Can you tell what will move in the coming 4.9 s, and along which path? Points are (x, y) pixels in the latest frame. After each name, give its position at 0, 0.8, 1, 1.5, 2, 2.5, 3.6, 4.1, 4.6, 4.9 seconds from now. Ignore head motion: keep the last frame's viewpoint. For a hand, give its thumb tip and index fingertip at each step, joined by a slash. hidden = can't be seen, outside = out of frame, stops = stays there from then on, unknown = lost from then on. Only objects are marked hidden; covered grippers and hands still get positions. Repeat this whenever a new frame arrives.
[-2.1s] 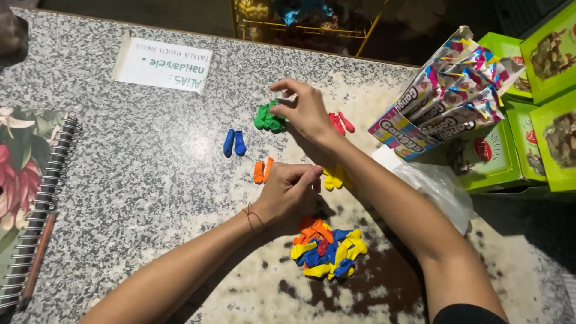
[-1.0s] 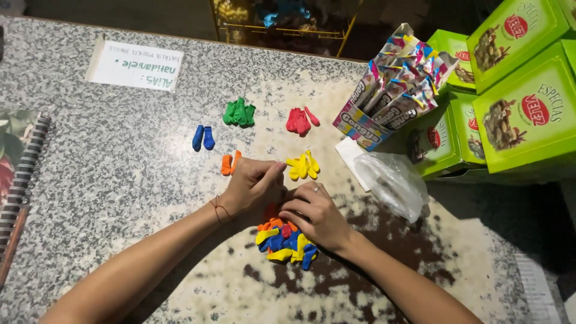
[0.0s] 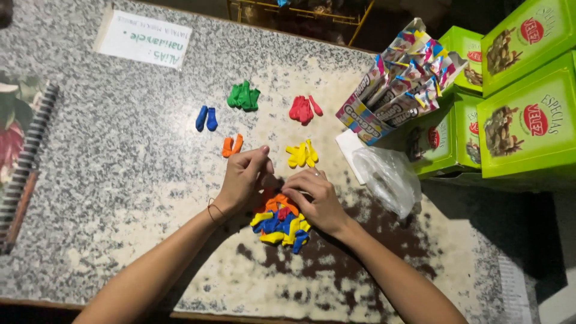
orange balloon: (269, 194) (268, 200) (272, 185) (280, 154) (273, 147) (280, 141) (280, 151) (282, 150) (308, 150) (267, 147)
left hand: (268, 147)/(274, 175) (259, 143)/(270, 161) (282, 160)/(287, 150) (275, 153)/(279, 148) (272, 149)/(275, 151) (281, 158)/(279, 162) (283, 168)/(278, 178) (285, 165)/(276, 150) (291, 181)/(288, 182) (274, 161)/(274, 157)
right hand: (282, 190)/(281, 192) (274, 199)/(275, 195) (277, 182)/(275, 176) (280, 152)/(276, 158) (270, 155)/(269, 155) (278, 148)/(277, 146) (275, 155)/(276, 152) (279, 152)/(281, 153) (332, 117)/(333, 115) (265, 143)/(266, 140)

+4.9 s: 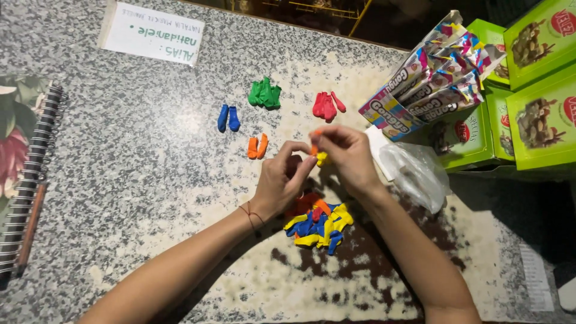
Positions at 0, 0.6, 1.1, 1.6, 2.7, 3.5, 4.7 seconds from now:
orange balloon: (315, 147) (268, 154) (270, 150) stops
orange balloon: (321, 205) (321, 205) (321, 205) (324, 196) (307, 145) (314, 149) (322, 152)
left hand: (314, 160)/(313, 156) (333, 215)/(309, 215) (277, 140)/(293, 167) (291, 142)/(300, 169) (304, 147)/(310, 152) (318, 156)/(309, 179) (320, 160)/(318, 172)
right hand: (308, 142)/(308, 140) (265, 156)/(264, 147) (305, 161)/(305, 151) (330, 203)/(332, 200) (309, 170)/(311, 158) (317, 159)/(312, 155) (312, 156)/(320, 148)

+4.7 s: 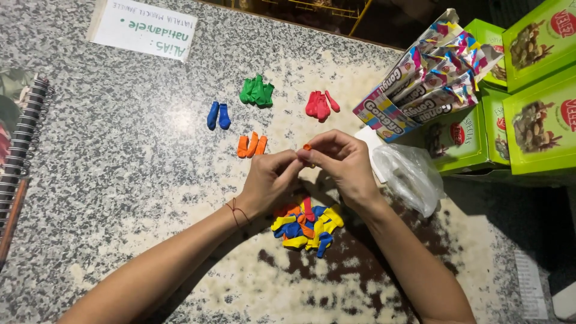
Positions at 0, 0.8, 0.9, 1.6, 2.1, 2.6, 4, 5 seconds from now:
orange balloon: (307, 151) (306, 148) (319, 139) (253, 147) stops
red balloon: (308, 209) (308, 209) (308, 209) (308, 209) (308, 209) (314, 190) (296, 146) (298, 145)
left hand: (308, 160)/(306, 172) (306, 158)/(307, 170) (311, 165)/(309, 175) (322, 206)/(301, 210) (293, 142)/(296, 167) (313, 166)/(311, 180) (308, 155)/(302, 176) (305, 153)/(299, 168)
right hand: (299, 156)/(307, 148) (301, 148)/(313, 134) (312, 140)/(323, 126) (246, 146)/(242, 127) (310, 194)/(305, 183) (323, 193)/(325, 190) (295, 151)/(292, 149) (291, 160)/(297, 146)

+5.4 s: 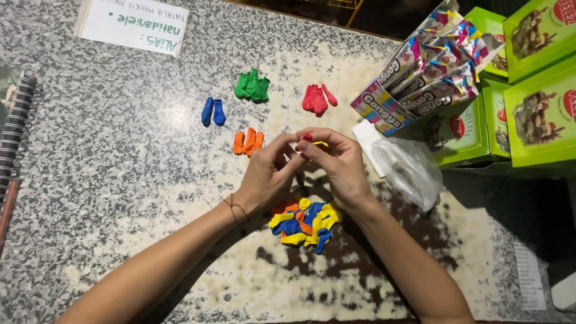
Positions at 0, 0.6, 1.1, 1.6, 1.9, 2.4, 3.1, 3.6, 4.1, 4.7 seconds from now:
red balloon: (306, 140) (340, 139) (315, 102) stops
yellow balloon: (304, 203) (304, 203) (304, 203) (304, 203) (304, 203) (305, 184) (306, 153) (302, 153) (293, 145) (297, 144)
left hand: (308, 155)/(308, 146) (313, 164)/(313, 169) (293, 142)/(301, 150) (283, 138)/(295, 158) (272, 132)/(290, 153) (278, 132)/(296, 156) (299, 149)/(308, 160) (302, 149)/(297, 187) (302, 150)/(304, 162) (307, 158)/(302, 159)
right hand: (297, 143)/(301, 140) (385, 103)/(389, 100) (303, 100)/(311, 94) (309, 92)/(315, 77) (308, 144)/(307, 134) (303, 205)/(307, 204) (310, 150)/(310, 149) (299, 155)/(301, 154) (295, 157)/(297, 144) (303, 150)/(301, 143)

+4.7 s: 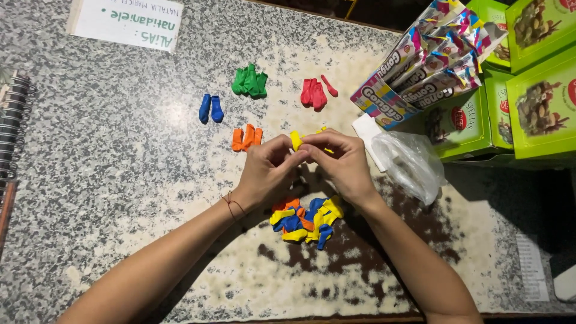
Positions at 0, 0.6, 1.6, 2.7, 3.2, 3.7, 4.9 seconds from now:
yellow balloon: (296, 140) (294, 138) (313, 142) (329, 159) (326, 146) stops
blue balloon: (316, 207) (316, 207) (316, 207) (316, 207) (316, 207) (326, 200) (326, 188)
left hand: (307, 154)/(302, 155) (299, 145)/(296, 160) (308, 156)/(311, 159) (301, 144)/(304, 149) (288, 139)/(295, 147) (287, 139)/(297, 149) (318, 187)/(322, 182)
right hand: (302, 146)/(300, 139) (301, 145)/(299, 141) (307, 141)/(319, 128) (328, 156)/(330, 137) (333, 145)/(331, 131) (335, 211)/(338, 205) (329, 206)/(326, 193)

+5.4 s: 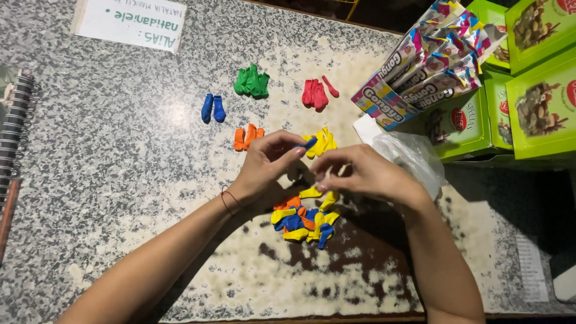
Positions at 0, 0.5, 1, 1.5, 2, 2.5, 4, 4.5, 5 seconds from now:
blue balloon: (309, 144) (306, 140) (299, 143) (301, 143) (306, 142) (307, 142) (220, 99) (217, 110) (215, 110)
left hand: (305, 155)/(310, 145) (304, 147)/(304, 140) (309, 156)/(305, 159) (299, 143)/(296, 165) (316, 160)/(308, 170) (313, 158)/(310, 141) (303, 154)/(308, 158) (295, 152)/(296, 166) (297, 139)/(304, 152)
right hand: (318, 193)/(310, 176) (302, 151)/(302, 143) (304, 148)/(298, 146) (305, 144)/(304, 141) (304, 146)/(302, 145) (302, 148)/(300, 146) (220, 99)/(213, 79) (219, 98)/(211, 71) (319, 196)/(316, 182)

